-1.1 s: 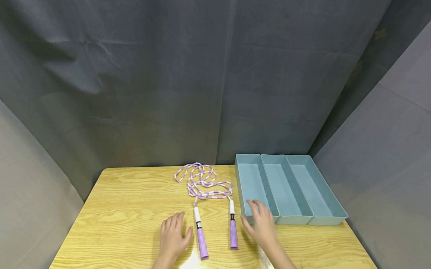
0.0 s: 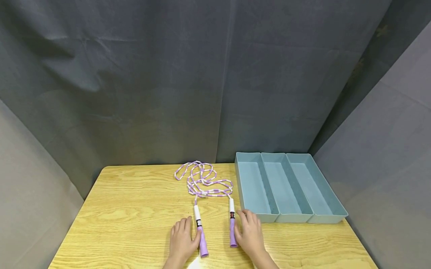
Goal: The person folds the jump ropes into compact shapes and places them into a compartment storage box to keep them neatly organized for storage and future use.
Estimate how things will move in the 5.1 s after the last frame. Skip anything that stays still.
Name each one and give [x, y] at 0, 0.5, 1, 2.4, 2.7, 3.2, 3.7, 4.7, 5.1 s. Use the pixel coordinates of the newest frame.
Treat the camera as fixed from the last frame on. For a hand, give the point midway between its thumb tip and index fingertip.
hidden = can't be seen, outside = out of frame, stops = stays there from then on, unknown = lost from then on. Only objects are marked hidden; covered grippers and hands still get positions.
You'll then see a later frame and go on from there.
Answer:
right hand: [242, 215] [239, 218] [239, 215] [236, 214] [236, 215] [235, 217] stops

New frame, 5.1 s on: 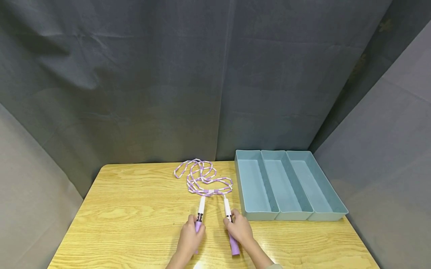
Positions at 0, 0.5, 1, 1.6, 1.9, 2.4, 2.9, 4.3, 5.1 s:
purple and white beaded jump rope: [205, 194] [205, 193] [206, 195] [208, 197] [209, 197] [211, 198] [215, 202] [218, 211] [217, 210]
left hand: [207, 221] [210, 220] [213, 224] [216, 225] [218, 226] [219, 226] [223, 232] [223, 240] [222, 239]
right hand: [233, 216] [233, 215] [230, 214] [227, 212] [226, 212] [225, 211] [226, 208] [224, 201] [223, 197]

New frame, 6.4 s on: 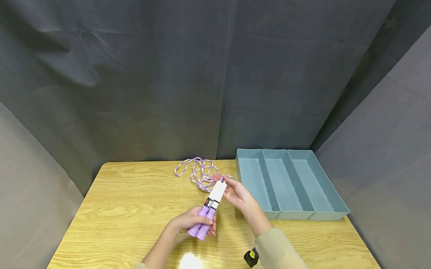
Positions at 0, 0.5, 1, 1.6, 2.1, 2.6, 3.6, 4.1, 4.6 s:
purple and white beaded jump rope: [215, 196] [217, 193] [214, 189] [212, 187] [214, 189] [216, 190] [206, 185] [199, 180] [194, 178]
left hand: [219, 220] [221, 217] [219, 211] [218, 209] [219, 212] [220, 214] [214, 205] [209, 197] [203, 193]
right hand: [227, 175] [229, 171] [229, 172] [230, 173] [226, 171] [224, 170] [223, 184] [223, 187] [226, 191]

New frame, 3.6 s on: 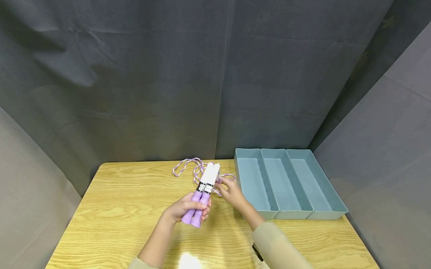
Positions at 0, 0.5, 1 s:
purple and white beaded jump rope: [205, 185] [198, 179] [192, 178]
left hand: [213, 205] [207, 197] [202, 193]

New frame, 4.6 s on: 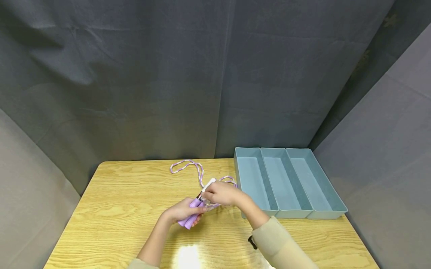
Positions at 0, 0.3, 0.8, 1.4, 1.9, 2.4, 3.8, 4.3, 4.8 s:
purple and white beaded jump rope: [200, 198] [199, 201] [198, 204] [199, 204] [202, 204] [206, 205] [208, 203] [204, 196] [199, 190]
left hand: [210, 211] [211, 211] [212, 210] [211, 211] [210, 214] [209, 215] [211, 213] [207, 206] [205, 200]

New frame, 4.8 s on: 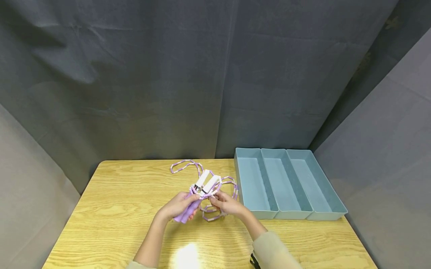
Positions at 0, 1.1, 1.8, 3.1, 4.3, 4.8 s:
purple and white beaded jump rope: [199, 191] [189, 185] [188, 185] [204, 206] [210, 213] [208, 209]
left hand: [205, 200] [196, 190] [195, 190] [205, 214] [211, 222] [210, 218]
right hand: [218, 199] [224, 205] [226, 202] [220, 193] [215, 195] [214, 195]

